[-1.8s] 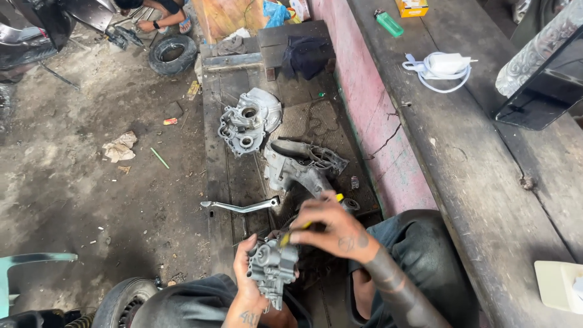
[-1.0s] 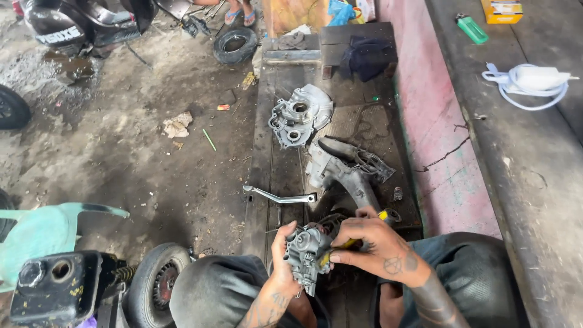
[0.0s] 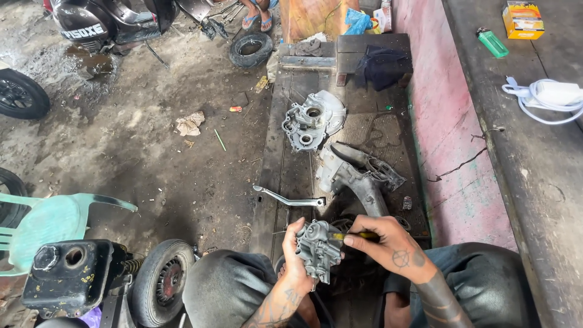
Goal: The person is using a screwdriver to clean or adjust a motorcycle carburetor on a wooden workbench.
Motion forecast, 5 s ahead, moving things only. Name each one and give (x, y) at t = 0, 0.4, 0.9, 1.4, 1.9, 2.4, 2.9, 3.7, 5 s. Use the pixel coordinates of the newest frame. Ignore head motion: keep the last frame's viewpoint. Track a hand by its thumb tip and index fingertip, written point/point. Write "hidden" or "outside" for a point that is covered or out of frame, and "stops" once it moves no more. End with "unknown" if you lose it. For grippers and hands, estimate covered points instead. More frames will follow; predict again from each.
grey metal carburetor: (319, 248) (317, 247) (317, 245) (322, 251) (325, 250) (325, 250) (336, 254) (337, 258) (328, 250)
small yellow-handled brush tool: (358, 235) (358, 239) (357, 237) (373, 226) (378, 223) (380, 218) (387, 221) (384, 245) (377, 233)
left hand: (300, 219)/(334, 231) (300, 219)/(330, 231) (298, 219)/(327, 231) (305, 222)/(336, 239) (308, 221)/(336, 233) (307, 221)/(335, 232) (321, 222)/(346, 233) (327, 231)/(335, 220) (307, 219)/(331, 229)
right hand: (344, 238)/(359, 246) (338, 245)/(353, 249) (340, 243)/(348, 247) (355, 236)/(355, 237) (357, 228)/(364, 235) (364, 219)/(379, 222) (366, 222)/(391, 225) (368, 249)/(378, 255) (360, 233)/(368, 239)

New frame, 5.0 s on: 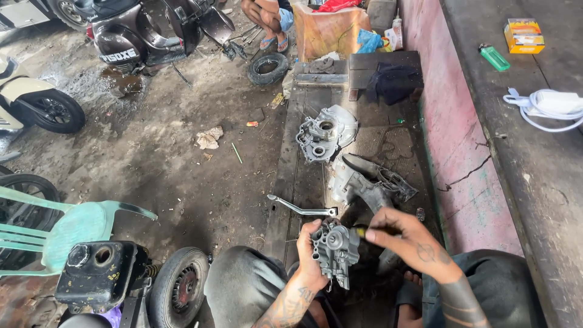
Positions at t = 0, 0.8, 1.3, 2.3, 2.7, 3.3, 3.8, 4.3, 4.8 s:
small yellow-handled brush tool: (383, 232) (386, 226) (377, 235) (362, 244) (366, 237) (363, 242) (363, 238) (371, 237) (362, 245)
left hand: (316, 220)/(339, 230) (315, 219)/(341, 229) (314, 218)/(347, 232) (307, 220)/(340, 234) (310, 224)/(340, 234) (311, 223)/(341, 236) (313, 224)/(342, 237) (315, 227)/(348, 239) (304, 223)/(338, 234)
right hand: (366, 233)/(374, 238) (367, 227)/(382, 235) (361, 236)/(372, 248) (345, 246)/(352, 254) (350, 239)/(355, 246) (344, 248)/(353, 254) (347, 241)/(353, 246) (354, 238)/(367, 250) (344, 245)/(358, 257)

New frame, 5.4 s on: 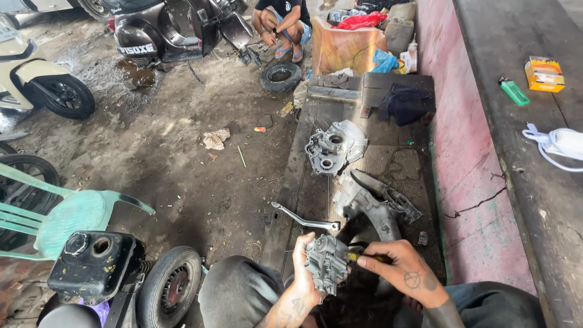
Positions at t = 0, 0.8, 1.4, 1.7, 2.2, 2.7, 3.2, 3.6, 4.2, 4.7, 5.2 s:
grey metal carburetor: (327, 261) (331, 267) (333, 261) (329, 259) (330, 260) (334, 253) (331, 231) (326, 207) (370, 170) (368, 177) (369, 177)
small yellow-handled brush tool: (375, 258) (368, 270) (375, 255) (422, 209) (423, 150) (427, 149) (418, 150) (371, 199) (417, 183) (418, 185) (422, 184)
left hand: (310, 233)/(340, 249) (315, 236)/(345, 253) (316, 234)/(345, 247) (318, 234)/(348, 248) (317, 233)/(348, 247) (316, 233)/(342, 239) (312, 214)/(342, 219) (303, 179)/(331, 181) (357, 142)/(346, 145) (359, 161)/(341, 159) (364, 166)/(342, 166)
right hand: (357, 260)/(365, 268) (350, 268)/(356, 277) (359, 253)/(372, 267) (399, 205)/(410, 190) (391, 142)/(419, 127) (394, 143)/(420, 127) (390, 144)/(412, 132) (356, 193)/(360, 206) (403, 180)/(405, 189) (396, 181)/(412, 186) (402, 179)/(422, 186)

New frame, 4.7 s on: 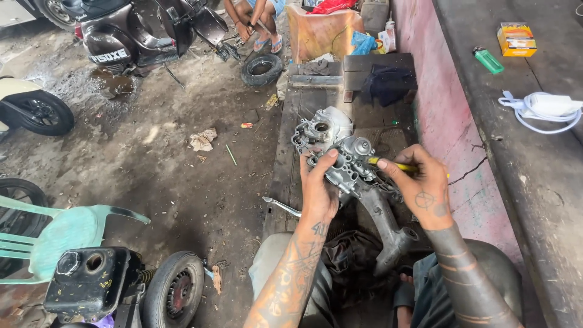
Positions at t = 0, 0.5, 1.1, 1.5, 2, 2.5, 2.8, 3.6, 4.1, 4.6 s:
grey metal carburetor: (349, 164) (350, 164) (358, 165) (357, 167) (360, 173) (359, 176) (352, 183) (337, 182) (342, 191) (342, 193)
small yellow-handled brush tool: (399, 166) (403, 165) (407, 164) (405, 167) (406, 166) (414, 165) (411, 168) (402, 179) (394, 188) (389, 184)
left hand: (337, 149)/(320, 149) (343, 153)/(322, 155) (343, 156)/(331, 162) (342, 160)/(334, 168) (344, 164)/(336, 172) (341, 167)/(347, 172) (338, 176)/(327, 173) (340, 191)/(316, 168) (343, 204)/(320, 175) (351, 207)/(322, 176)
right hand: (378, 164)/(394, 168) (382, 162)/(403, 167) (386, 161)/(405, 165) (383, 164)/(401, 168) (385, 164)/(403, 169) (395, 162)/(414, 170) (393, 166)/(406, 175) (383, 181)/(402, 189) (375, 190)/(402, 195) (371, 186)/(403, 190)

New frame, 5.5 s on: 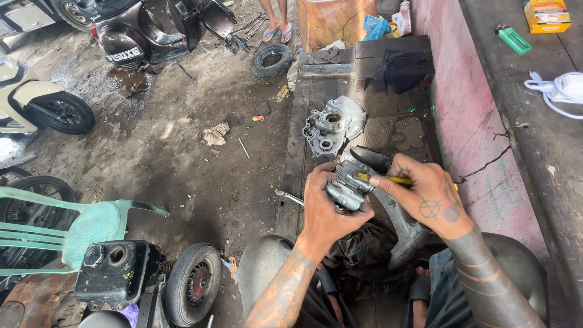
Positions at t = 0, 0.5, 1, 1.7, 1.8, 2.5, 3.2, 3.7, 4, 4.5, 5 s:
grey metal carburetor: (350, 187) (358, 189) (360, 190) (363, 198) (369, 200) (361, 194) (358, 196) (360, 194) stops
small yellow-handled brush tool: (393, 180) (397, 177) (396, 176) (397, 180) (402, 184) (385, 183) (383, 187) (388, 181) (390, 181) (386, 181) (390, 175)
left hand: (360, 194)/(331, 181) (377, 197)/(348, 193) (379, 204)/(349, 200) (386, 218)/(353, 201) (382, 221)/(353, 204) (375, 211)/(344, 197) (378, 210)/(342, 197) (376, 206)/(344, 195) stops
right hand: (376, 179)/(399, 190) (378, 176)/(401, 188) (378, 171)/(401, 186) (377, 181)/(397, 189) (382, 187)/(412, 190) (370, 184)/(399, 191) (367, 185)/(391, 196) (369, 177)/(390, 190) (372, 179)/(393, 193) (370, 176)/(390, 191) (375, 171)/(397, 184)

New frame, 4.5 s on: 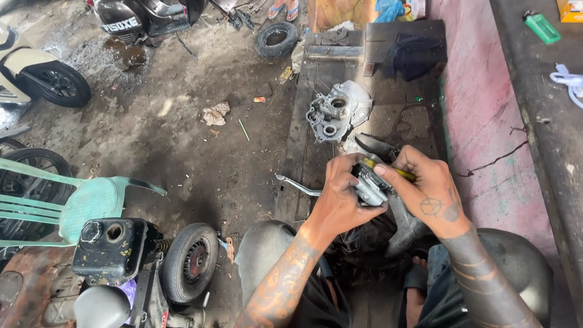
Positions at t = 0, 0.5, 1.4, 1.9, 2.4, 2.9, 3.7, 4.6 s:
small yellow-handled brush tool: (398, 172) (402, 166) (400, 169) (394, 171) (406, 166) (407, 169) (409, 167) (403, 169)
left hand: (385, 197)/(355, 185) (385, 195)/(356, 182) (384, 195)/(353, 183) (387, 194)/(357, 180) (384, 192)/(351, 179) (387, 201)/(340, 193) (389, 198)/(344, 185) (376, 194)/(323, 178)
right hand: (381, 166)/(401, 183) (386, 161)/(408, 175) (381, 165)/(403, 180) (377, 167)/(398, 180) (386, 161)/(408, 175) (393, 164)/(410, 181) stops

